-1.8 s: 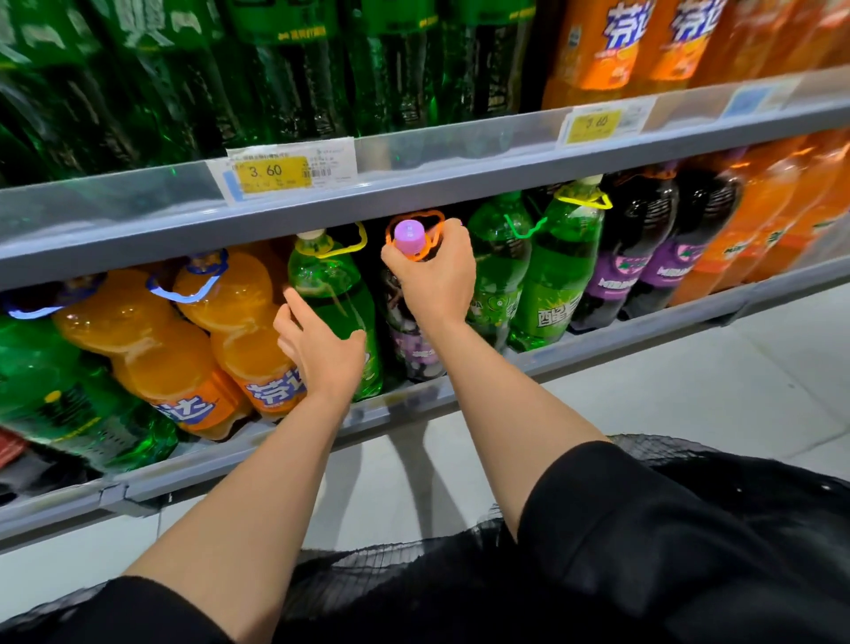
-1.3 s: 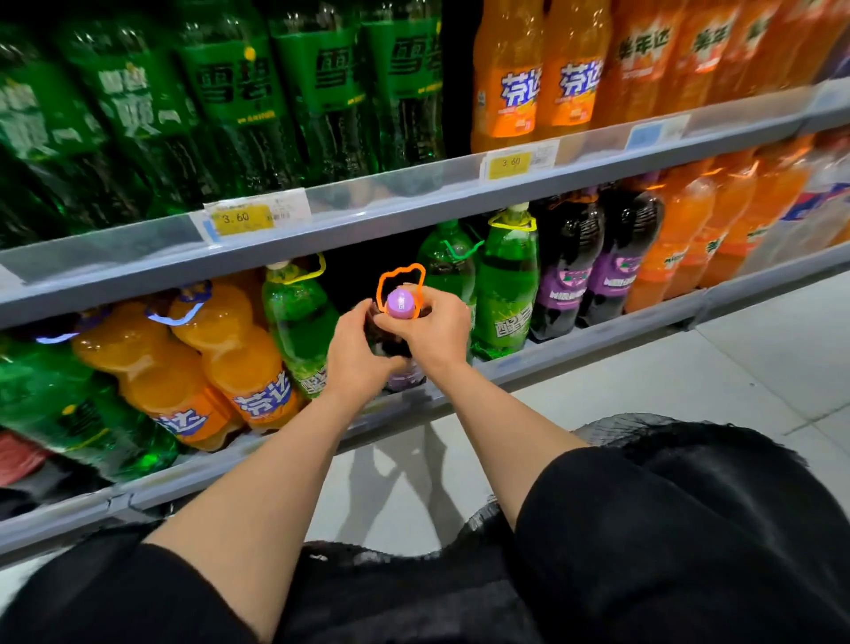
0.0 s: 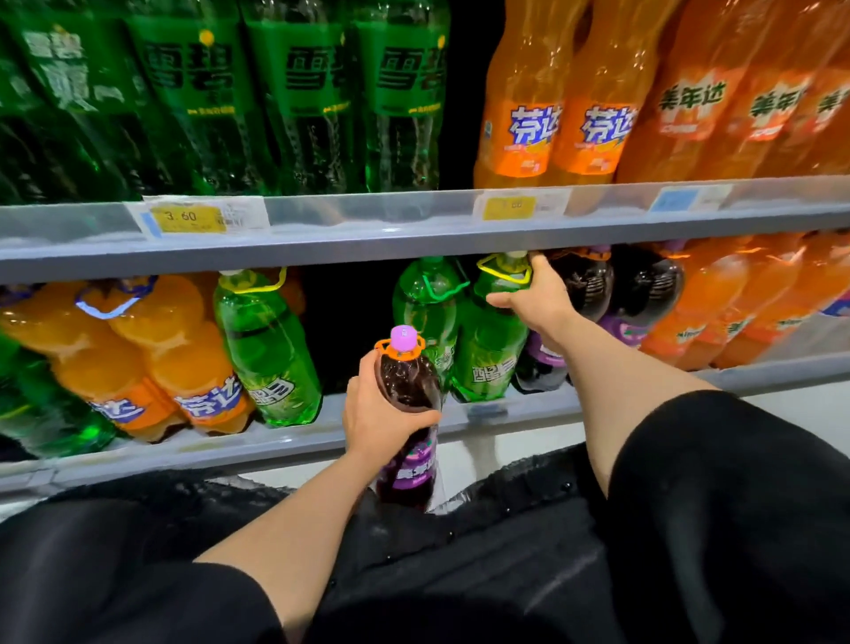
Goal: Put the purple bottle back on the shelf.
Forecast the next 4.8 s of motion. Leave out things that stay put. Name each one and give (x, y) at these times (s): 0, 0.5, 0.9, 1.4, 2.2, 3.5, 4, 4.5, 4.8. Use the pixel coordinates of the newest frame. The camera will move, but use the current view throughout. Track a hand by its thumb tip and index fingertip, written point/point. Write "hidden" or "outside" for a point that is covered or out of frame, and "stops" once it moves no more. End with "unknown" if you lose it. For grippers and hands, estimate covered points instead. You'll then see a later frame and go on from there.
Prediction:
purple grape soda bottle: (409, 422) (389, 424) (385, 438) (392, 487) (304, 512) (298, 496) (308, 491) (349, 487) (394, 483)
green soda bottle with white cap: (493, 332) (493, 336) (495, 352) (517, 399) (349, 378) (342, 357) (341, 346) (344, 338) (344, 338)
left hand: (442, 415)/(386, 349) (420, 394)/(365, 373) (405, 384)/(392, 378) (431, 442)/(419, 419) (273, 478)/(255, 466) (276, 457)/(264, 442) (292, 447)/(279, 428) (362, 433)/(342, 418) (429, 451)/(399, 401)
right hand: (481, 302)/(510, 275) (498, 272)/(511, 267) (501, 303)/(521, 308) (556, 305)/(580, 328) (345, 288)/(373, 299) (338, 280)/(372, 291) (330, 273)/(346, 274) (362, 477)/(359, 436) (369, 487)/(413, 417)

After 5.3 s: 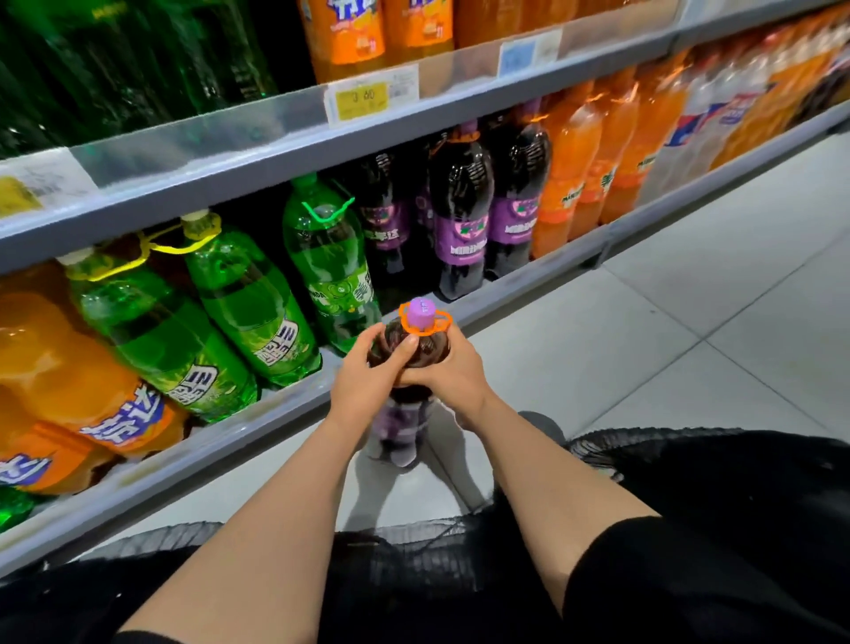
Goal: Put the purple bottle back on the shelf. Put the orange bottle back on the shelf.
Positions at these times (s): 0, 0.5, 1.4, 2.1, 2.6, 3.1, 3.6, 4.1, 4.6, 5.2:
purple grape soda bottle: (405, 385) (462, 225) (401, 233) (398, 236) (396, 237) (400, 274) stops
left hand: (421, 336)/(401, 323) (437, 195)/(434, 165) (400, 232)/(357, 204) (354, 265)/(348, 249) (349, 281)/(284, 266) (308, 360)/(276, 349) (60, 495)/(22, 483) outside outside outside
right hand: (387, 381)/(411, 322) (452, 233)/(480, 166) (404, 246)/(404, 197) (373, 242)/(412, 221) (375, 242)/(411, 217) (352, 333)/(394, 318) (150, 449)/(195, 412) outside/(41, 403) outside/(75, 415) outside/(56, 349)

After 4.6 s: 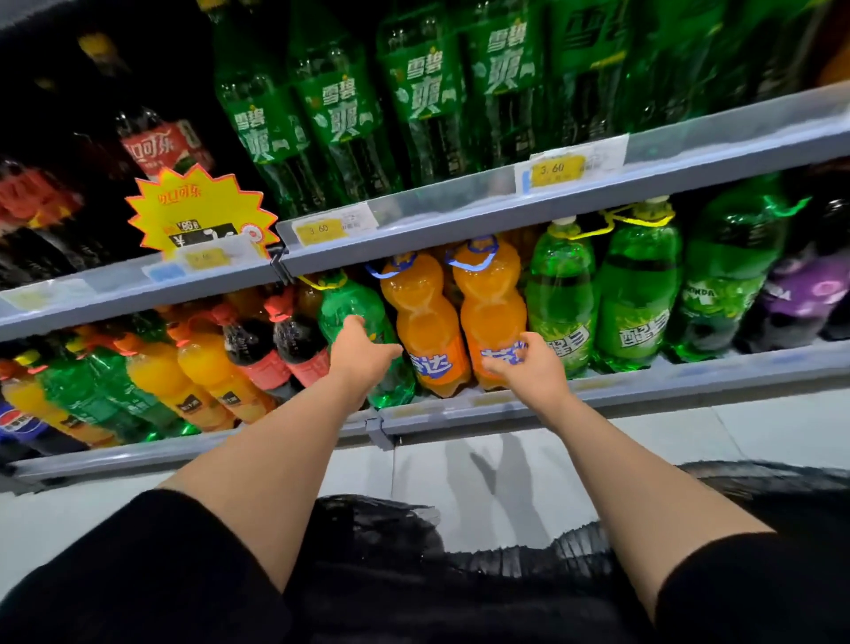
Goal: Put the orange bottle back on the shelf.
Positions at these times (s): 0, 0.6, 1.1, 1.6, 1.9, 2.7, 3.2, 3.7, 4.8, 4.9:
orange Fanta bottle: (491, 312) (490, 306) (495, 306) (495, 309) (498, 307) (488, 328) (487, 315) (486, 316) (352, 333) (339, 334)
green Sprite bottle with dark cap: (365, 339) (365, 339) (365, 339) (368, 334) (369, 334) (372, 355) (372, 345) (377, 346) (290, 444) (288, 448)
left hand: (399, 346)/(361, 321) (428, 310)/(374, 292) (425, 306)/(389, 295) (388, 304)/(322, 305) (388, 309)/(316, 302) (394, 361)/(330, 324) (388, 321)/(344, 310) (391, 320)/(358, 313) (265, 385)/(243, 402) (261, 388)/(246, 398)
right hand: (479, 359)/(514, 336) (460, 328)/(516, 287) (462, 311)/(526, 281) (458, 304)/(528, 275) (459, 298)/(510, 283) (452, 339)/(505, 312) (447, 320)/(507, 284) (452, 323)/(502, 292) (316, 352)/(356, 297) (307, 357)/(341, 304)

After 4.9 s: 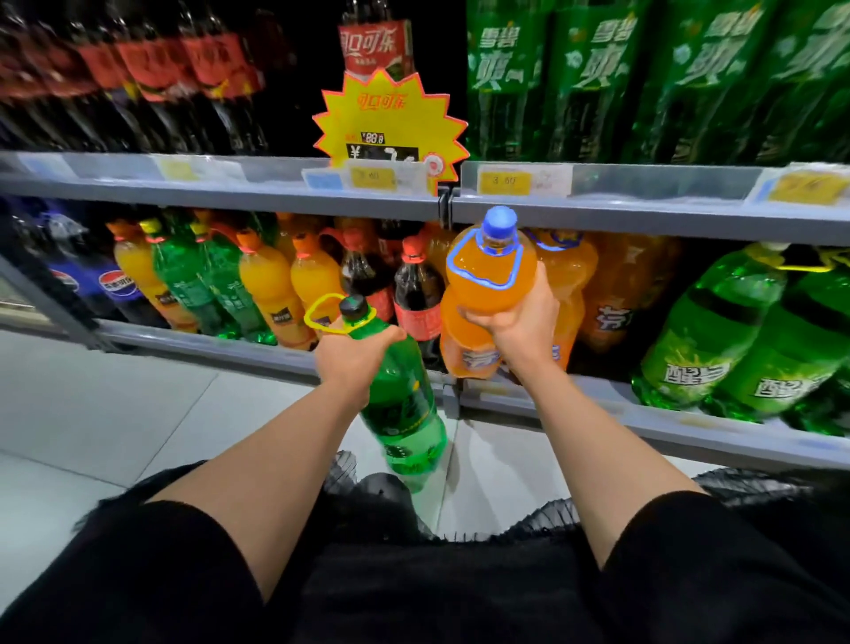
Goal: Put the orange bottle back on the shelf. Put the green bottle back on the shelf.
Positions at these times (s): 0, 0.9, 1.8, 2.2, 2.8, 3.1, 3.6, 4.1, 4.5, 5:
green Sprite bottle with dark cap: (396, 392) (430, 375) (604, 365) (683, 323) (665, 301) (645, 310) (647, 303) (656, 305) (679, 322) (652, 308)
left hand: (409, 327)/(383, 332) (443, 335)/(426, 330) (654, 319)/(611, 305) (743, 309)/(708, 272) (711, 316)/(661, 262) (674, 315)/(627, 281) (674, 289)/(631, 252) (660, 236)/(644, 274) (696, 239)/(691, 274) (633, 251)/(637, 270)
right hand: (456, 309)/(506, 266) (459, 301)/(505, 285) (561, 410)/(615, 339) (627, 361)/(703, 314) (615, 341)/(672, 299) (601, 341)/(658, 307) (627, 310)/(686, 284) (606, 324)/(688, 289) (618, 344)/(703, 311) (616, 315)/(683, 297)

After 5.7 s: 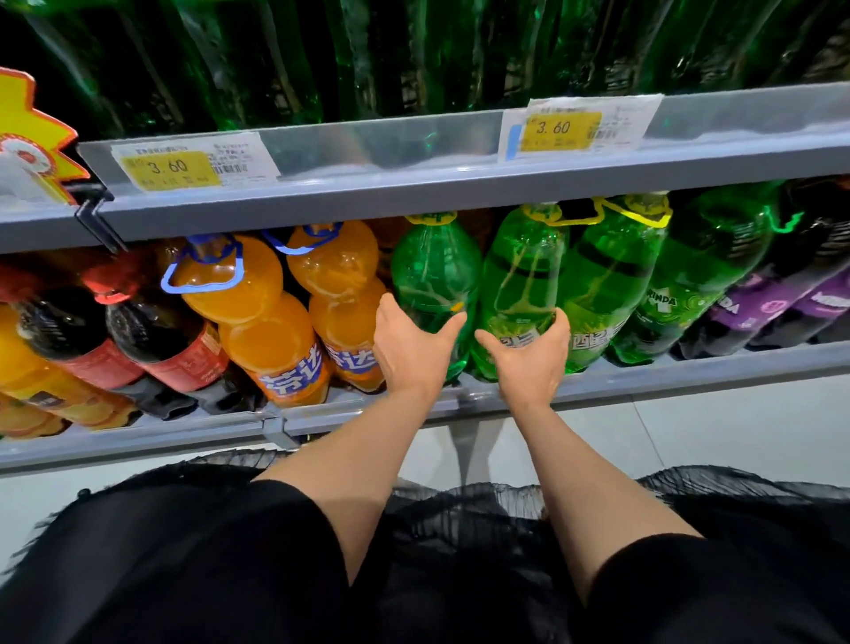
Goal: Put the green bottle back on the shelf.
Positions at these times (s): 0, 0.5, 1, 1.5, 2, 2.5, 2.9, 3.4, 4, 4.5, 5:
left hand: (463, 311)/(403, 300) (485, 318)/(392, 303) (485, 309)/(400, 298) (453, 365)/(400, 339) (536, 407)/(482, 367) (534, 359)/(476, 351) (541, 372)/(496, 371) (616, 425)/(588, 383) (630, 427)/(594, 384) (633, 428)/(597, 384) (640, 418)/(607, 381)
right hand: (479, 329)/(556, 308) (472, 335)/(547, 319) (484, 342)/(549, 322) (520, 367)/(571, 349) (565, 374)/(612, 359) (548, 339)/(613, 320) (599, 356)/(639, 343) (625, 346)/(673, 326) (626, 342)/(672, 317) (623, 349)/(667, 325) (684, 359)/(706, 339)

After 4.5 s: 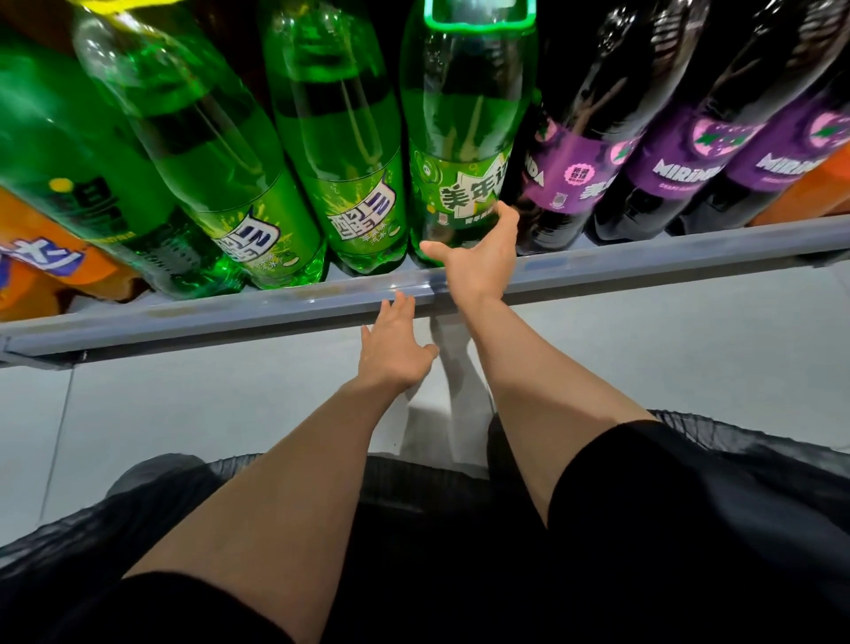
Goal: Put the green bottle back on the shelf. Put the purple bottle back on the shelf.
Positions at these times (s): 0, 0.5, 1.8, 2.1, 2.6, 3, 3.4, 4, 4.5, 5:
purple grape soda bottle: (594, 133) (594, 133) (590, 132) (592, 123) (586, 116) stops
purple grape soda bottle: (704, 126) (704, 126) (704, 126) (704, 126) (714, 111) (708, 121) (706, 118) (719, 106) (717, 104) (709, 107)
left hand: (431, 341)/(403, 289) (436, 329)/(409, 285) (527, 257)/(511, 186) (543, 259)/(523, 219) (622, 244)/(602, 180) (634, 240)/(611, 173) (638, 244)/(606, 173) (638, 231)/(621, 176) (635, 266)/(624, 200) (633, 270)/(622, 198)
right hand: (417, 243)/(484, 211) (489, 256)/(524, 229) (535, 228)/(585, 185) (565, 236)/(592, 202) (625, 223)/(685, 195) (634, 231)/(685, 184) (631, 236)/(687, 191) (664, 248)/(708, 184) (666, 231)/(709, 172) (670, 214)/(703, 159)

